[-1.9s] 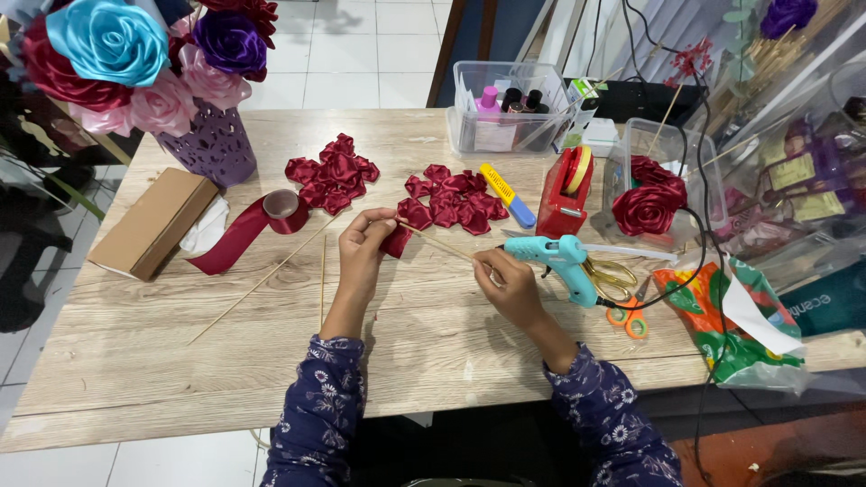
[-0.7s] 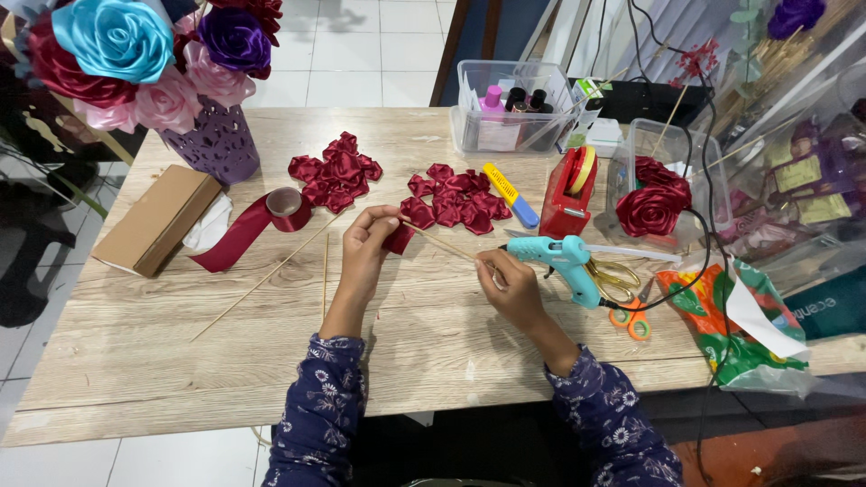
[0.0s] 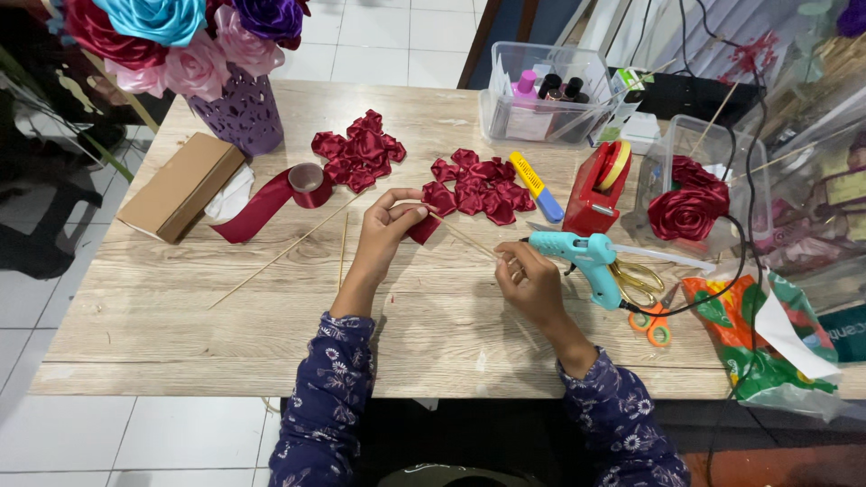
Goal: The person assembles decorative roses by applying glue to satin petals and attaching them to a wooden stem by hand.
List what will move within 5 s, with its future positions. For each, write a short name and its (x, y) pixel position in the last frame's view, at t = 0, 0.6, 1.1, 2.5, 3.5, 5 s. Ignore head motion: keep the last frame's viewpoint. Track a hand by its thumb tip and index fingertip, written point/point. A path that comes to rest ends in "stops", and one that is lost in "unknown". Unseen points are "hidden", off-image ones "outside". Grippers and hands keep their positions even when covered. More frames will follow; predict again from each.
wooden skewer stem: (482, 249) (510, 264) (516, 267) (519, 276) (521, 275) (527, 282)
red satin petal (rose center): (424, 227) (453, 247) (456, 251) (451, 266) (452, 269) (466, 280)
left hand: (426, 211)/(422, 194) (454, 233)/(454, 216) (456, 236)/(460, 220) (463, 243)/(468, 244) (456, 256)/(459, 246) (474, 271)/(465, 254)
right hand: (502, 261)/(496, 252) (499, 263)/(487, 244) (504, 267)/(487, 238) (501, 274)/(475, 250) (501, 273)/(471, 256) (480, 266)/(480, 269)

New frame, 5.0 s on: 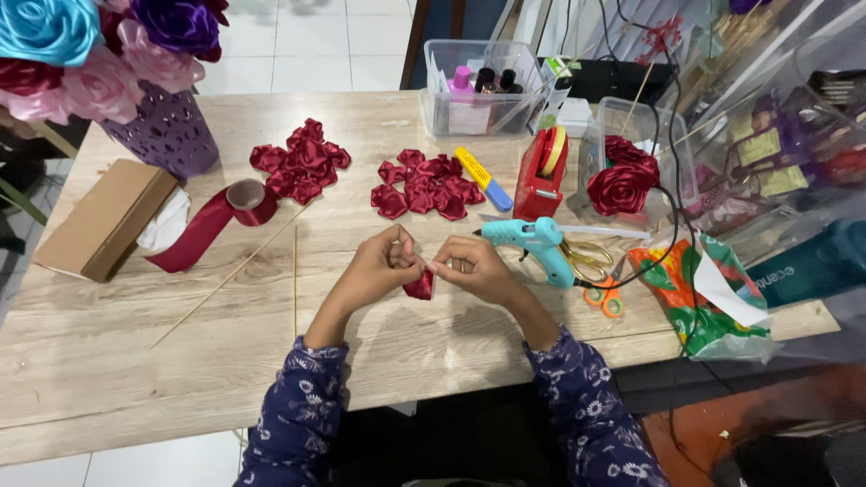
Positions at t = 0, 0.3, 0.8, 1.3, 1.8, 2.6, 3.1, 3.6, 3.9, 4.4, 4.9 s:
red satin petal (rose center): (419, 283) (419, 282) (419, 276) (421, 276) (419, 271) (415, 265) (412, 260) (412, 258) stops
left hand: (426, 272)/(416, 256) (426, 273)/(415, 257) (419, 269)/(423, 252) (423, 267)/(432, 247) (417, 261)/(422, 242) (412, 255)/(414, 239) (407, 233)/(410, 231) (405, 228)/(409, 231) (405, 227)/(408, 230) (405, 235)/(410, 229) (408, 236)/(419, 222)
right hand: (431, 267)/(432, 270) (435, 269)/(435, 272) (435, 265)/(434, 265) (438, 265)/(436, 266) (436, 260)/(433, 258) (442, 257)/(432, 254) (441, 253)/(430, 249) stops

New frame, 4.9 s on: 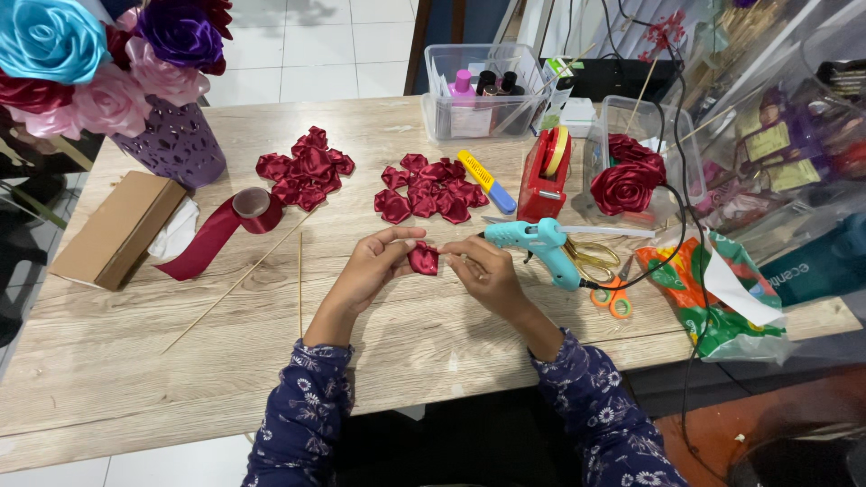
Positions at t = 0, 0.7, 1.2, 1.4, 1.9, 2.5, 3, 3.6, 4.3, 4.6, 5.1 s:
red satin petal (rose center): (424, 260) (422, 255) (421, 254) (421, 253) (423, 250) (425, 251) (426, 250) (425, 247) (425, 241) (425, 240) (428, 234)
left hand: (415, 242)/(426, 228) (402, 231)/(420, 229) (400, 226)/(420, 226) (399, 226)/(419, 225) (397, 226)/(417, 223) (397, 227)/(416, 224) (395, 227)/(417, 225) (397, 231)/(418, 225) (398, 229)/(418, 224) (397, 229)/(416, 228) (421, 252)/(414, 220)
right hand: (447, 258)/(439, 251) (450, 253)/(444, 247) (449, 257)/(448, 252) (450, 256)/(450, 252) (453, 256)/(457, 258) (451, 257)/(462, 267) (450, 258)/(461, 268) (454, 255)/(449, 247) stops

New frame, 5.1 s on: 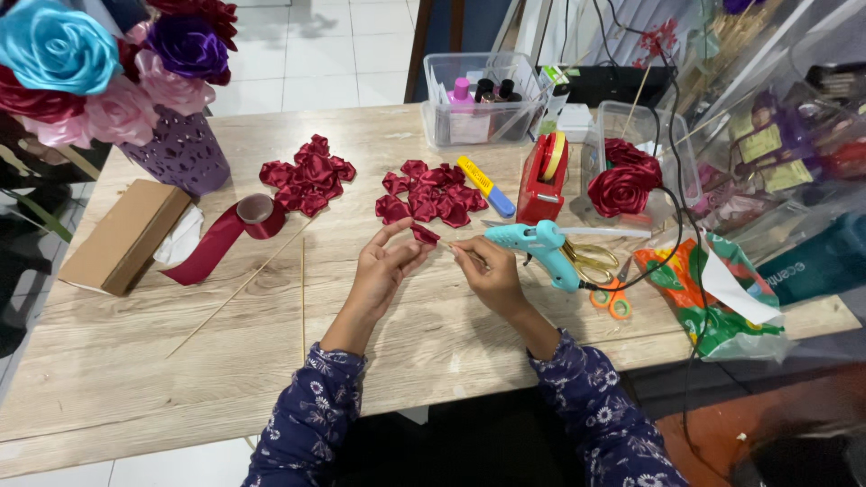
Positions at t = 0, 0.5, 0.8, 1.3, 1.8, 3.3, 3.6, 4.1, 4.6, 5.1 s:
wooden skewer stem: (480, 265) (480, 263) (478, 267) (463, 264) (449, 273) (434, 292) (434, 296) (426, 292) (427, 280) (421, 276)
red satin petal (rose center): (425, 234) (425, 234) (423, 236) (412, 228) (398, 216) (406, 224) (404, 223) (401, 229) (395, 217) (390, 221)
left hand: (417, 251)/(411, 220) (423, 247)/(407, 221) (428, 247)/(407, 218) (423, 236)/(398, 211) (408, 220)/(385, 205) (418, 231)/(424, 231) (417, 230)/(423, 231) (412, 229)/(419, 228) (394, 219)/(404, 212) (391, 221)/(401, 217)
right hand: (454, 247)/(449, 244) (452, 246)/(448, 243) (449, 251)/(444, 246) (438, 252)/(433, 245) (433, 269)/(434, 281) (429, 284)/(428, 288) (427, 284)/(430, 289) (410, 285)/(418, 297) (419, 268)/(421, 283) (419, 269)/(420, 277)

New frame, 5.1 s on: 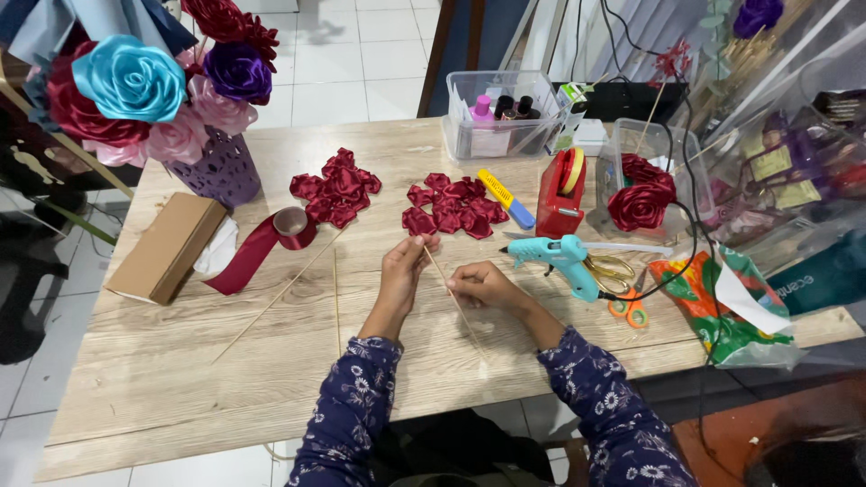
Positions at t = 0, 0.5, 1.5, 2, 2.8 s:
wooden skewer stem: (451, 291) (446, 297) (445, 285) (463, 270) (456, 272)
red satin petal (rose center): (421, 238) (417, 243) (409, 233) (429, 214) (417, 219)
red satin petal: (418, 222) (418, 222) (418, 222) (426, 240) (384, 230)
red satin petal: hidden hidden hidden (430, 246) (406, 230)
left hand: (422, 238)/(431, 234) (417, 241)/(425, 238) (415, 239)/(424, 240) (435, 259)/(427, 252) (371, 232)/(375, 224)
right hand: (448, 284)/(449, 292) (444, 291)/(445, 292) (451, 301)/(441, 280) (464, 272)/(458, 260) (457, 276)/(450, 264)

